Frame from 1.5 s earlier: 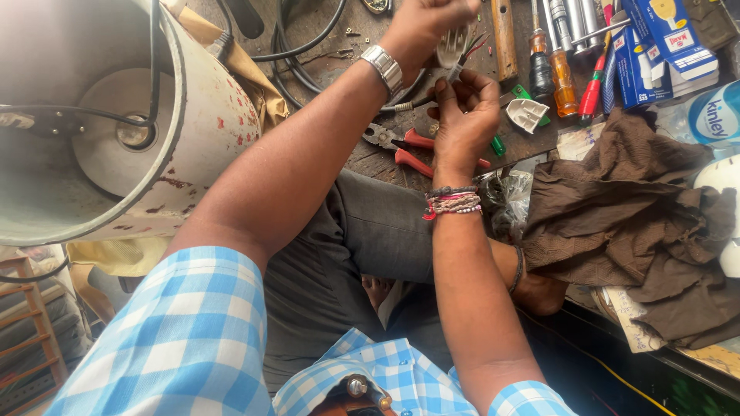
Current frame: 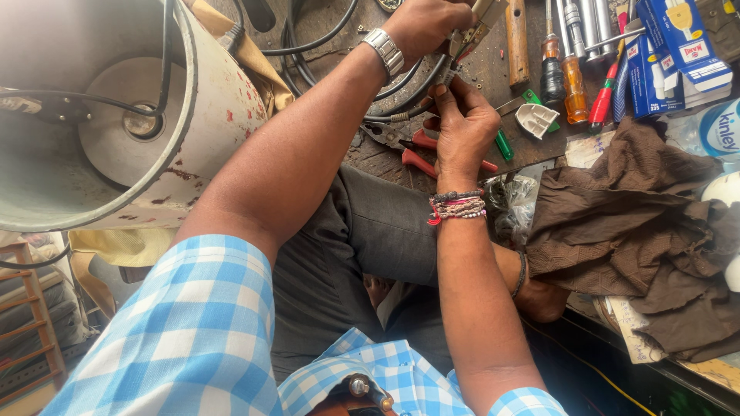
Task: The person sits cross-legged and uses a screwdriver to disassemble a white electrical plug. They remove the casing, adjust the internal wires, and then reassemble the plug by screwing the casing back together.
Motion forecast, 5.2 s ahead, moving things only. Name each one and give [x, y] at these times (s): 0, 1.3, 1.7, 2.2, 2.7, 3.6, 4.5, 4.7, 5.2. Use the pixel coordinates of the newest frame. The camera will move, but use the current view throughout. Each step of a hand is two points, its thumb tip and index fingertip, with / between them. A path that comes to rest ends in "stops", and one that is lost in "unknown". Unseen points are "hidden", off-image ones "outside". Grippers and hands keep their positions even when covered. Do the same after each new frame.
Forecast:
left hand: [465, 27]/[470, 25] [461, 15]/outside [466, 44]/outside [463, 43]/[473, 10] [466, 43]/[470, 13] [471, 27]/[467, 22] [467, 57]/[498, 1] [466, 60]/outside [467, 55]/[489, 2]
right hand: [439, 84]/[443, 72] [434, 84]/[440, 66] [436, 84]/[438, 71] [439, 85]/[438, 78] [439, 86]/[438, 79] [438, 86]/[438, 78] [443, 84]/[442, 73] [441, 83]/[438, 74] [450, 86]/[455, 81]

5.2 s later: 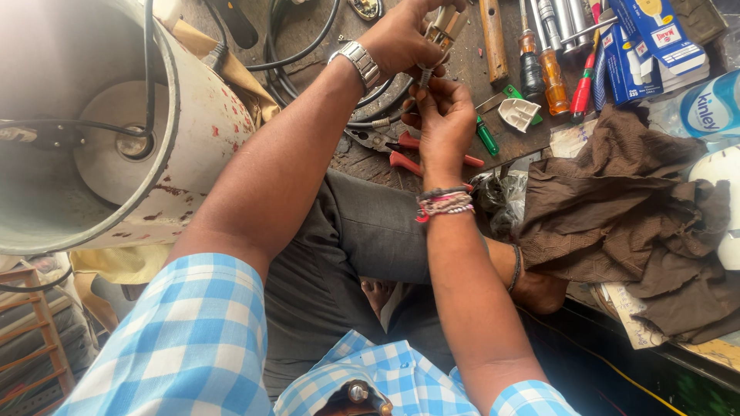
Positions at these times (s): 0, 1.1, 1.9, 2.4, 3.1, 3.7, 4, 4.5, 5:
small green-handled screwdriver: [481, 128] [481, 90] [481, 93] [438, 122] [427, 107] [471, 110] [436, 100] [444, 93] [476, 91]
left hand: [441, 55]/[458, 2] [440, 68]/[460, 16] [440, 72]/[460, 21] [441, 74]/[459, 20] [442, 72]/[460, 17] [444, 71]/[458, 16] [442, 74]/[461, 18] [439, 80]/[466, 9] [440, 77]/[462, 11]
right hand: [426, 87]/[432, 82] [474, 90]/[484, 72] [475, 98]/[483, 83] [419, 116]/[433, 111] [414, 102]/[424, 98] [455, 113]/[466, 93] [416, 107]/[445, 97] [417, 100]/[443, 91] [475, 103]/[479, 82]

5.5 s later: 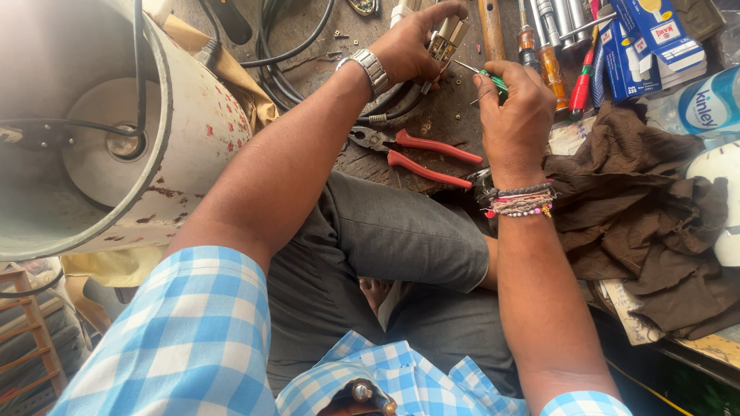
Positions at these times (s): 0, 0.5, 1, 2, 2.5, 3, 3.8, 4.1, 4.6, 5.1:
white plug with brass pins: [444, 44] [444, 44] [446, 44] [444, 28] [444, 30] [439, 26] [442, 30] stops
small green-handled screwdriver: [486, 76] [480, 76] [480, 77] [457, 90] [454, 85] [473, 78] [478, 62] [473, 60] [467, 55] [479, 56]
left hand: [439, 77]/[464, 10] [441, 77]/[465, 15] [440, 78]/[464, 15] [442, 58]/outside [441, 51]/outside [443, 43]/outside [444, 48]/outside [444, 51]/outside [445, 51]/outside [446, 55]/outside
right hand: [477, 76]/[489, 65] [469, 74]/[484, 66] [468, 73]/[483, 68] [421, 87]/[432, 79] [420, 86]/[430, 80] [466, 92]/[474, 69] [471, 69]/[484, 51] [470, 68]/[479, 53] [464, 67]/[473, 50] [472, 49]/[487, 52]

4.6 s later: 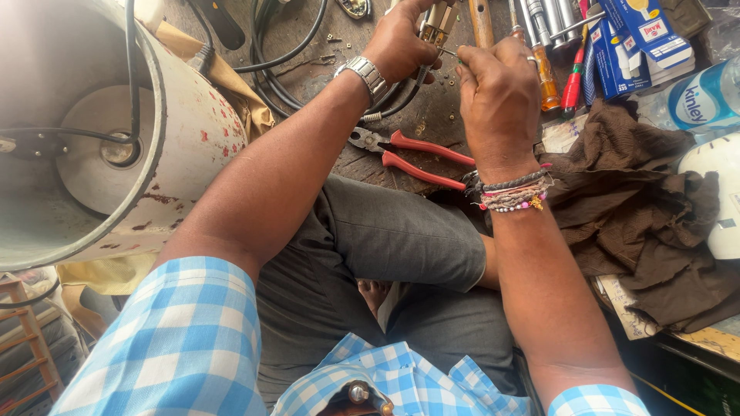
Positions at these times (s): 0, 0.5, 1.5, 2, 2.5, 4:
small green-handled screwdriver: [459, 57] [471, 57] [471, 58] [476, 65] [478, 69] [468, 67]
right hand: [456, 68]/[464, 52] [464, 51]/[478, 53] [460, 56]/[480, 57] [464, 55]/[487, 71] [465, 57]/[478, 70] [470, 51]/[471, 80]

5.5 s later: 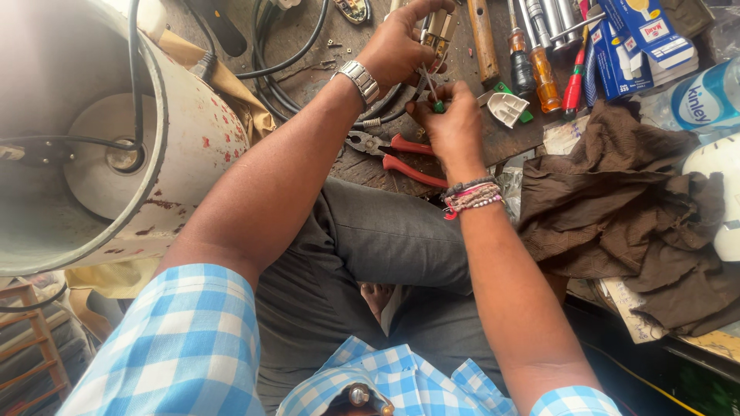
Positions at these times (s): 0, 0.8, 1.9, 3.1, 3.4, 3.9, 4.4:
small green-handled screwdriver: [435, 97] [430, 93] [468, 77] [477, 69] [478, 69] [477, 69] [471, 70]
left hand: [434, 61]/[450, 5] [440, 81]/[459, 5] [431, 70]/[450, 5] stops
right hand: [408, 106]/[436, 98] [409, 96]/[431, 92] [463, 84]/[476, 68] [474, 75]/[480, 60] [474, 75]/[482, 60] [475, 76]/[483, 62] [458, 63]/[476, 63]

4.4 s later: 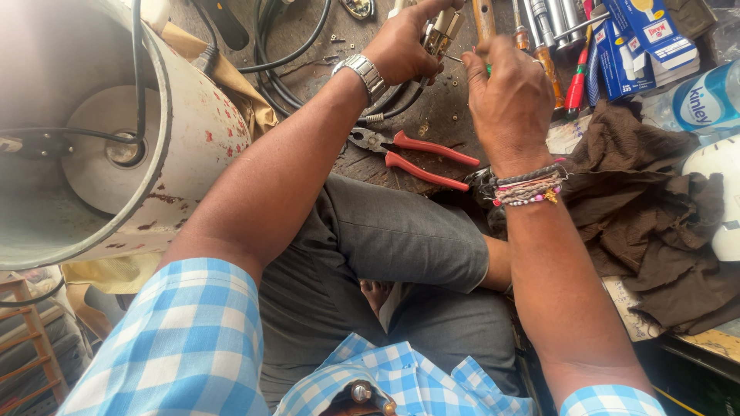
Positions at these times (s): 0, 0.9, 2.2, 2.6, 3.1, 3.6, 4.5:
small green-handled screwdriver: [476, 66] [474, 62] [475, 62] [473, 63] [465, 64] [469, 63] [435, 121]
right hand: [463, 59]/[482, 60] [471, 63]/[488, 61] [475, 71]/[484, 54] [474, 73]/[480, 57] [468, 73]/[473, 59] [465, 66]/[478, 60] [461, 121]/[456, 115]

